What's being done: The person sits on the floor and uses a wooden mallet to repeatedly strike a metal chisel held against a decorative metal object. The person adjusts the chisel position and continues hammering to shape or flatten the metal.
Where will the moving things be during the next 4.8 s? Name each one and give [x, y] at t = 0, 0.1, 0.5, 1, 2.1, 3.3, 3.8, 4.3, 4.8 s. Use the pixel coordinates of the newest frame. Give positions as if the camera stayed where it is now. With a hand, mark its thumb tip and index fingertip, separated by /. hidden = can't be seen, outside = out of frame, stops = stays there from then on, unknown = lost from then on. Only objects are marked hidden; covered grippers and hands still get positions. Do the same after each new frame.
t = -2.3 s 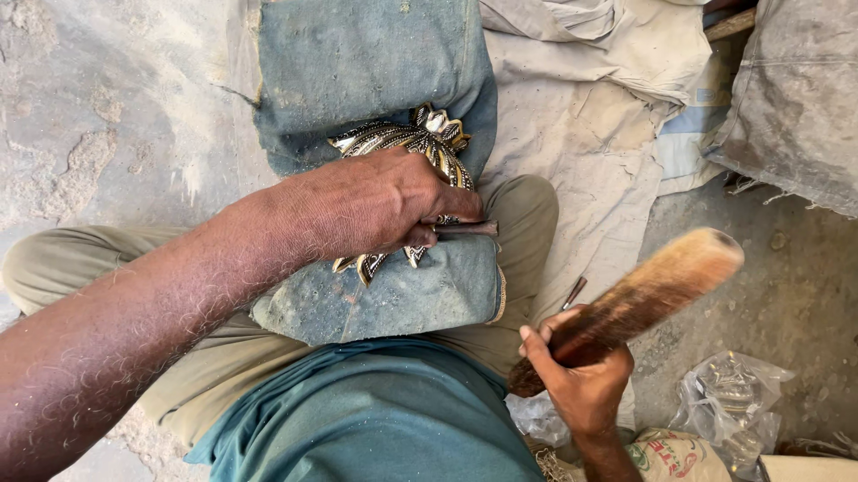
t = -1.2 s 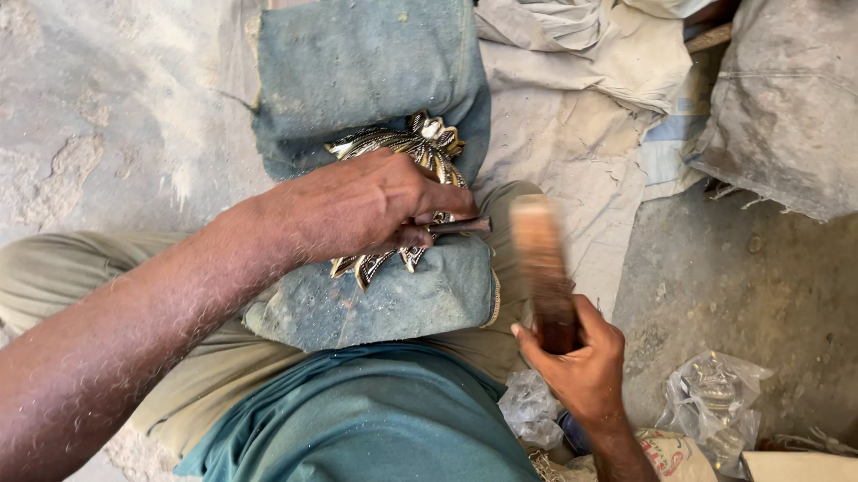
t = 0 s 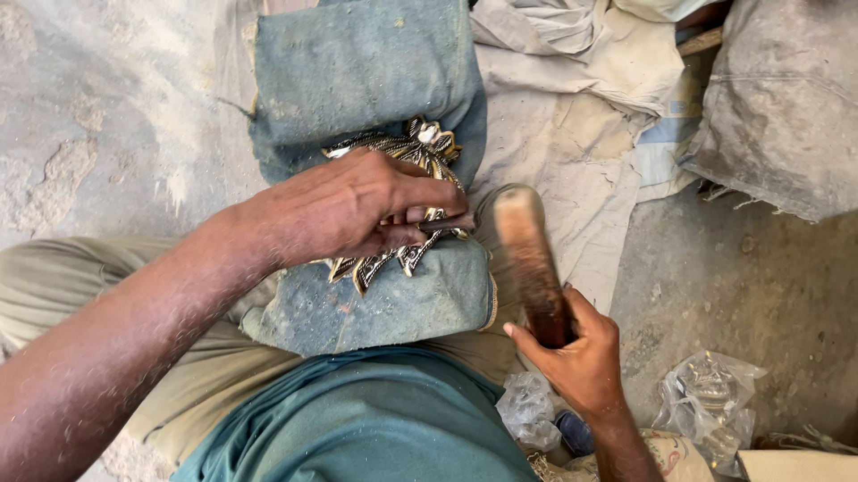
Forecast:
wooden mallet stick: [534, 272] [601, 290] [649, 292] [548, 273] [633, 269] [558, 267] [642, 270] [662, 255] [611, 290]
metal chisel: [444, 224] [464, 203] [463, 213] [465, 226] [465, 218] [467, 223] [455, 226] [451, 215] [424, 138]
left hand: [436, 246]/[474, 207] [441, 234]/[481, 198] [440, 242]/[480, 202] [438, 251]/[490, 213] [442, 247]/[487, 207] [440, 250]/[488, 215] [434, 252]/[475, 213] [430, 238]/[458, 204] [422, 194]/[429, 139]
right hand: [521, 332]/[541, 310] [528, 323]/[547, 306] [537, 333]/[560, 310] [542, 317]/[558, 293] [551, 306]/[568, 279] [557, 308]/[573, 276] [547, 305]/[569, 293] [567, 296]/[592, 267] [535, 317]/[566, 285]

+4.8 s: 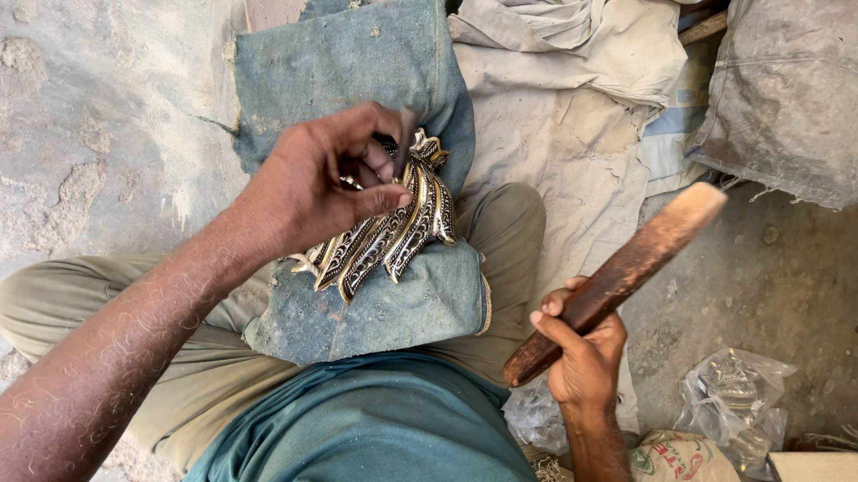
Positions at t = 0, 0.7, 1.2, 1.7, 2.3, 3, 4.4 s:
wooden mallet stick: [615, 285] [610, 285] [631, 277] [671, 263] [646, 259] [637, 249] [640, 271]
metal chisel: [404, 145] [486, 207] [481, 205] [481, 217] [478, 217] [479, 193] [460, 227]
left hand: [406, 200]/[408, 146] [451, 229]/[500, 191] [454, 225]/[496, 187] [454, 235]/[503, 202] [454, 241]/[491, 206] [450, 223]/[482, 177] [428, 247]/[476, 213]
right hand: [539, 317]/[569, 282] [535, 320]/[559, 286] [545, 315]/[574, 284] [562, 295]/[586, 273] [555, 295]/[578, 264] [561, 296]/[585, 264] [551, 314]/[581, 280]

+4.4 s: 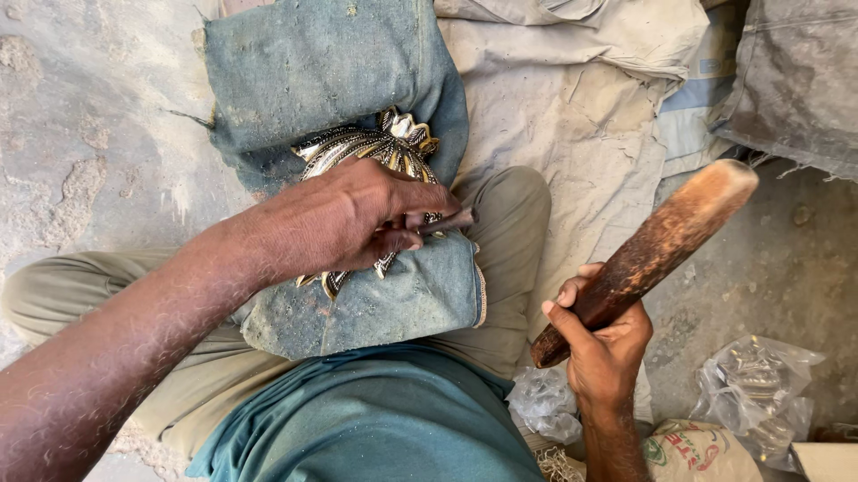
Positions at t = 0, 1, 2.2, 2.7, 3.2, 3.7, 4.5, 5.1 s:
wooden mallet stick: [645, 261] [626, 261] [724, 307] [628, 292] [580, 269] [564, 246] [579, 240] [663, 261]
metal chisel: [445, 222] [449, 228] [441, 227] [420, 198] [411, 216] [412, 234] [419, 208] [428, 222]
left hand: [413, 245]/[462, 206] [422, 246]/[465, 217] [406, 260]/[443, 221] [401, 235]/[433, 188] [383, 241]/[428, 195] [385, 243]/[432, 219] [390, 234]/[431, 195] [405, 231]/[446, 211]
right hand: [550, 307]/[581, 272] [544, 306]/[565, 273] [619, 303]/[649, 289] [547, 323]/[565, 306] [518, 326]/[539, 298] [542, 300]/[556, 267] [537, 302]/[554, 276] [531, 294]/[560, 260]

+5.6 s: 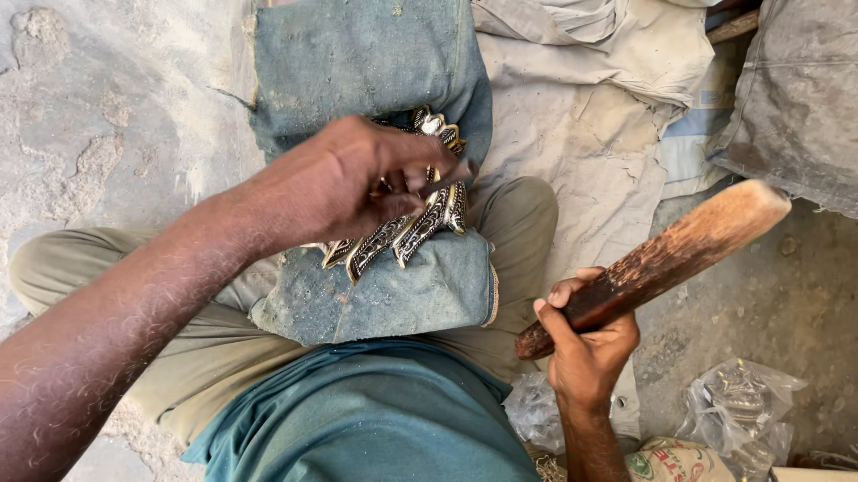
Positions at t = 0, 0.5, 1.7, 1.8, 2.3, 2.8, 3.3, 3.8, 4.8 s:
wooden mallet stick: [653, 269] [665, 267] [628, 249] [625, 233] [598, 184] [566, 218] [591, 234] [522, 250] [515, 267]
metal chisel: [448, 179] [460, 200] [401, 206] [399, 202] [411, 217] [415, 188] [427, 221] [430, 230] [435, 235]
left hand: [416, 206]/[460, 171] [434, 228]/[472, 196] [384, 245]/[404, 198] [384, 242]/[402, 196] [380, 244]/[413, 195] [387, 229]/[417, 183] [397, 247]/[436, 204] [402, 236]/[445, 213] [409, 255]/[460, 223]
right hand: [539, 303]/[577, 273] [553, 297]/[590, 272] [530, 304]/[563, 265] [535, 294]/[561, 259] [546, 263]/[550, 231] [527, 282]/[535, 244] [533, 295]/[553, 263] [521, 307]/[529, 272] [532, 313]/[542, 287]

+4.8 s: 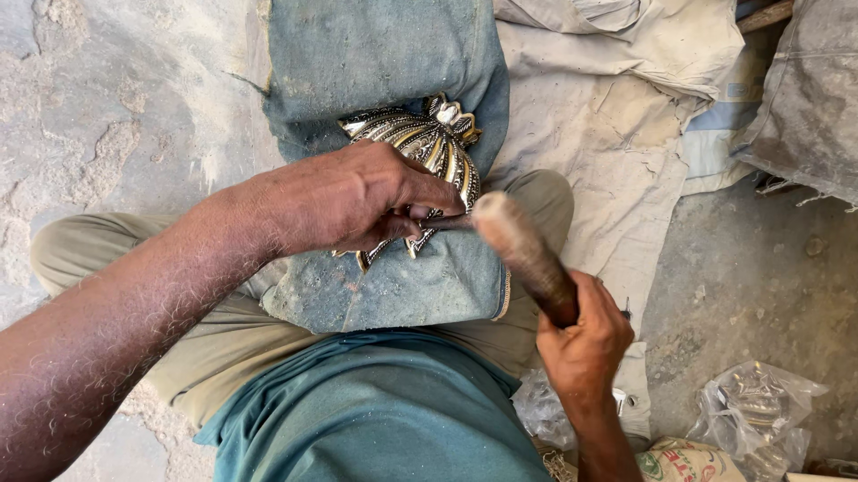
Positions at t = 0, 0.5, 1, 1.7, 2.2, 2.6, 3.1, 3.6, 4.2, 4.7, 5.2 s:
wooden mallet stick: [528, 260] [523, 252] [647, 235] [579, 91] [578, 261] [655, 273] [590, 282] [590, 267] [627, 285] [600, 270] [649, 275]
metal chisel: [446, 224] [448, 217] [385, 182] [388, 179] [431, 159] [498, 188] [503, 209] [509, 215] [505, 218] [504, 211] [501, 209]
left hand: [420, 243]/[472, 212] [417, 221]/[466, 205] [380, 225]/[374, 189] [383, 217]/[395, 169] [428, 204]/[440, 155] [475, 212]/[506, 175] [490, 228]/[525, 193] [494, 229]/[533, 198] [483, 232]/[522, 208] [479, 213]/[519, 196] [478, 225]/[519, 189]
right hand: [544, 307]/[556, 281] [524, 310]/[533, 276] [545, 287]/[580, 251] [564, 182]/[577, 130] [532, 298]/[548, 268] [574, 322]/[611, 283] [538, 326]/[560, 303] [557, 305]/[573, 290] [547, 312]/[565, 302] [541, 306]/[557, 303] [549, 301]/[564, 296]

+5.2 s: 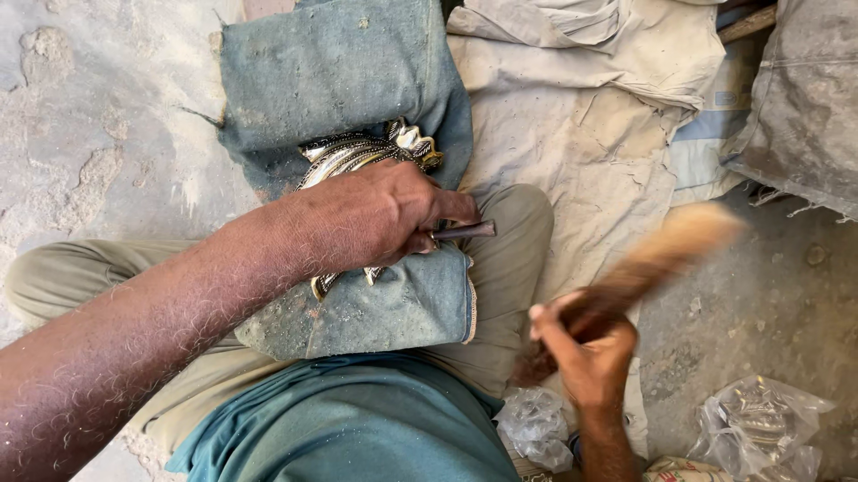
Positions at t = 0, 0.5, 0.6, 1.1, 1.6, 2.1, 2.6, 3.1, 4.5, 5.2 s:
wooden mallet stick: [627, 292] [637, 287] [533, 269] [561, 261] [605, 264] [676, 254] [641, 242] [676, 282] [490, 333] [436, 430]
metal chisel: [463, 232] [462, 224] [457, 225] [458, 222] [456, 222] [449, 219] [447, 215] [456, 228] [218, 192] [263, 279]
engraved brass ornament: [366, 201] [366, 201] [366, 201] [366, 201] [366, 201] [366, 201] [366, 201] [366, 201] [366, 201] [355, 219]
left hand: [439, 249]/[481, 211] [435, 248]/[474, 212] [435, 248]/[477, 207] [435, 246]/[477, 208] [430, 251]/[472, 211] [422, 249]/[466, 206] [418, 246]/[456, 202] [430, 253]/[480, 217] [242, 236]/[225, 182] [277, 304]/[258, 258]
right hand: [526, 318]/[541, 313] [543, 301]/[551, 303] [526, 311]/[543, 309] [529, 308]/[546, 303] [538, 305]/[551, 296] [561, 290]/[573, 287] [551, 295]/[566, 283] [547, 334]/[576, 298] [499, 362]/[520, 332] [395, 202]/[399, 183]

